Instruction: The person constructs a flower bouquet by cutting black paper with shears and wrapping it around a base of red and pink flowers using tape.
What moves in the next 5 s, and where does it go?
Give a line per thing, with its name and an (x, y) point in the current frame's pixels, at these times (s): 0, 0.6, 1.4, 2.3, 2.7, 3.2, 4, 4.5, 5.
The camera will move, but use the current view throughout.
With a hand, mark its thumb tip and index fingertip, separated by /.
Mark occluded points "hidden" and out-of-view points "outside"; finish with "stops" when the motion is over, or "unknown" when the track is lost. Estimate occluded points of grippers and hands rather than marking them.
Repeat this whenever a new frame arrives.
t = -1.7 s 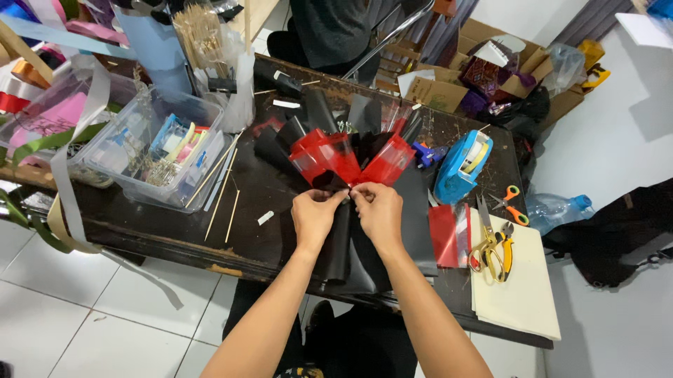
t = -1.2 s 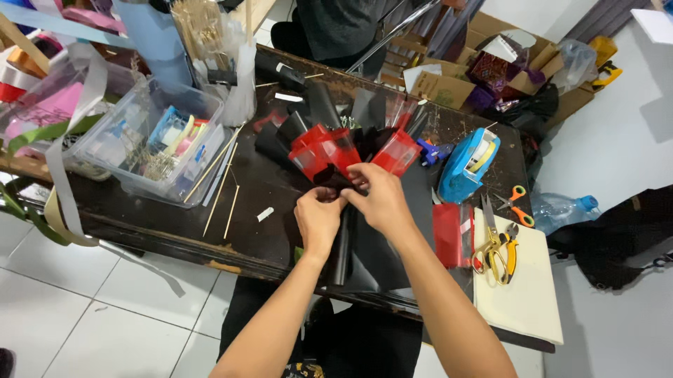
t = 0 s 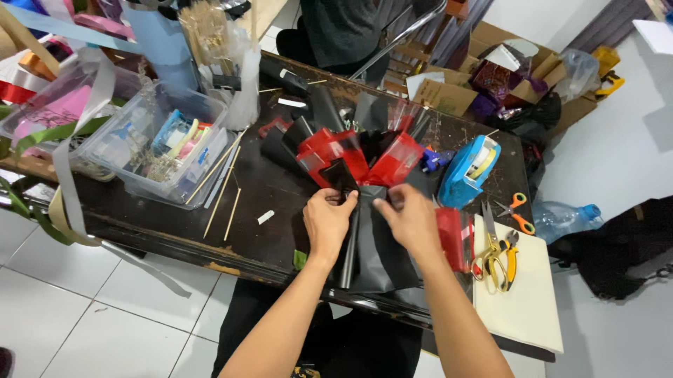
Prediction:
red flower bouquet in black and red wrap: (355, 176) (347, 173) (344, 174) (342, 173) (346, 176) (349, 173) (345, 175) (343, 170) (342, 167)
left hand: (356, 198)/(341, 200) (341, 195)/(323, 200) stops
right hand: (379, 207)/(391, 198) (361, 217)/(372, 203) (355, 208)/(344, 200) (360, 208)/(344, 198) (378, 208)/(372, 200) (483, 183)/(481, 195) (472, 194)/(473, 195) (348, 202)/(347, 193) (349, 197)/(344, 191)

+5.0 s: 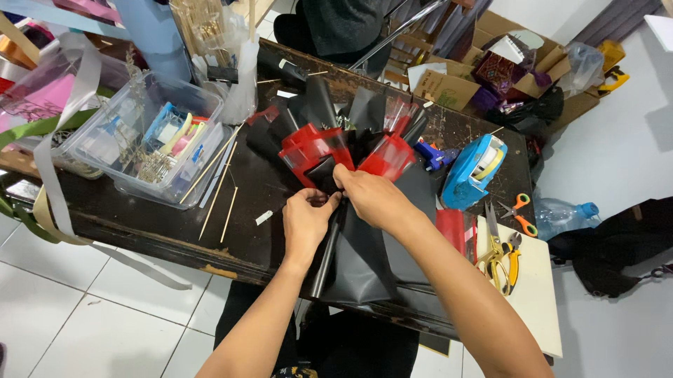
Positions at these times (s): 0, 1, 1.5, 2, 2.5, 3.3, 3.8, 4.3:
red flower bouquet in black and red wrap: (344, 168) (345, 175) (345, 173) (348, 169) (350, 169) (348, 167) (365, 155) (340, 164)
left hand: (340, 200)/(325, 202) (340, 203)/(325, 203) (340, 201)/(324, 201) (342, 196)/(322, 194) (341, 197)/(325, 194) (341, 196)/(325, 195) (344, 208)/(340, 206) (346, 223)/(333, 194)
right hand: (351, 199)/(346, 194) (363, 202)/(371, 197) (354, 198)/(354, 197) (357, 193)/(357, 197) (367, 193)/(375, 196) (372, 207)/(376, 204) (397, 219)/(403, 192) (396, 226)/(381, 197)

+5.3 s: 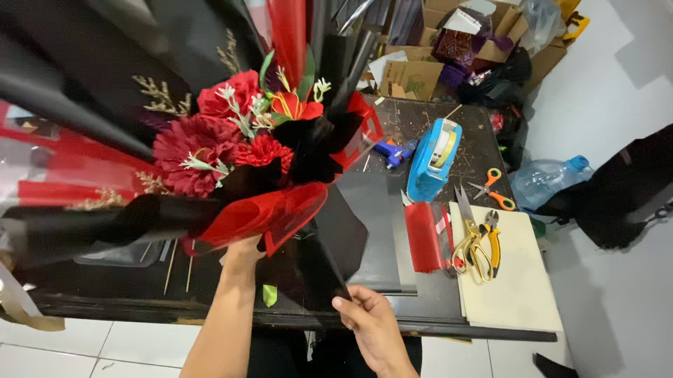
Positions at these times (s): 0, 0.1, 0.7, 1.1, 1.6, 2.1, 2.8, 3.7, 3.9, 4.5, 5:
red flower bouquet in black and red wrap: (242, 168) (246, 167) (289, 164) (283, 169) (286, 155) (312, 147) (292, 145) (282, 148) (286, 149) (291, 149) (322, 168)
left hand: (276, 223)/(281, 204) (282, 226)/(282, 203) (305, 196)/(308, 198) (281, 191)/(291, 186) (277, 190)/(287, 177) (311, 187)/(307, 190) (305, 186)/(295, 169) (286, 184)/(296, 183) (301, 197)/(301, 182) (289, 181)/(302, 180) (307, 213)/(310, 203)
right hand: (334, 305)/(343, 309) (332, 308)/(343, 311) (450, 183)/(457, 187) (441, 173)/(462, 182) (439, 198)/(440, 202) (339, 221)/(330, 198) (302, 190)/(307, 192) (299, 190)/(316, 195) (305, 189)/(321, 192) (361, 181)/(375, 189) (353, 218)/(356, 198)

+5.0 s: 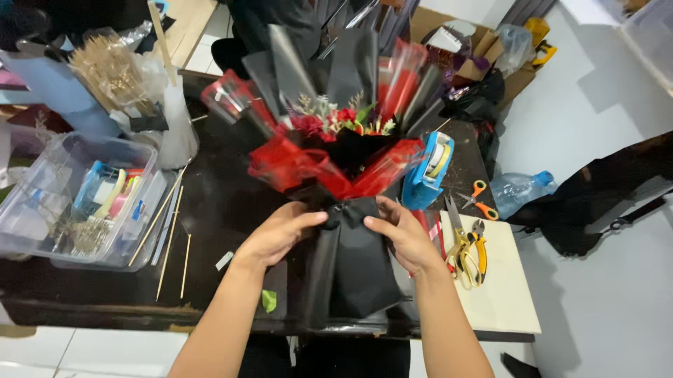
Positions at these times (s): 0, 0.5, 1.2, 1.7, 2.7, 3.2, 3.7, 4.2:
red flower bouquet in black and red wrap: (336, 173) (302, 127) (325, 128) (299, 157) (267, 192) (273, 190) stops
gold-handled shears: (460, 244) (460, 244) (460, 244) (462, 237) (420, 301) (419, 297) stops
left hand: (323, 216)/(319, 206) (321, 172)/(313, 160) (344, 177)/(334, 158) (345, 193)/(319, 180) (305, 216)/(304, 204) (312, 213)/(308, 203) stops
right hand: (367, 224)/(367, 203) (426, 247)/(417, 245) (370, 280)/(370, 284) (459, 265)/(473, 273) (409, 336)/(405, 345) (410, 335)/(408, 343) (413, 329)/(410, 342) (415, 330)/(411, 343)

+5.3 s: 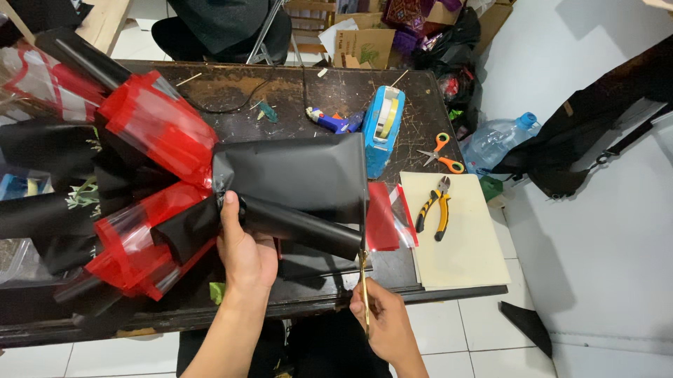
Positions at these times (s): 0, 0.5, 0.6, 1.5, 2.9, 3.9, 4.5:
red flower bouquet in black and red wrap: (184, 183) (183, 183) (184, 183) (196, 192) (201, 206) (206, 210) (196, 204)
gold-handled shears: (363, 262) (364, 263) (364, 263) (369, 264) (370, 259) (370, 255) (421, 234)
left hand: (230, 203)/(232, 192) (230, 202)/(235, 191) (230, 203)/(233, 191) (242, 214)/(246, 203) (247, 226)/(250, 219) (253, 234)/(247, 220) (243, 228)/(238, 216)
right hand: (351, 302)/(360, 316) (349, 302)/(365, 317) (349, 302)/(364, 317) (356, 300)/(363, 314) (360, 297)/(364, 319) (362, 295)/(363, 316) (406, 263)/(425, 290)

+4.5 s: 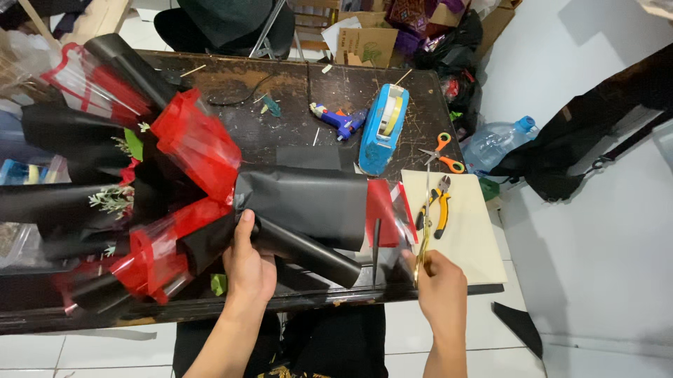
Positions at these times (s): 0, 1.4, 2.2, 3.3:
red flower bouquet in black and red wrap: (202, 195) (219, 167) (225, 171) (205, 170)
gold-handled shears: (425, 231) (397, 242) stops
black paper sheet: (309, 158) (323, 203) (350, 198) (295, 237)
left hand: (248, 220)/(243, 209) (228, 206)/(222, 197) (225, 200)/(222, 201) (282, 239)/(308, 224)
right hand: (408, 260)/(426, 288) (327, 220)/(361, 210) (372, 203)/(380, 218) (334, 259)/(348, 226)

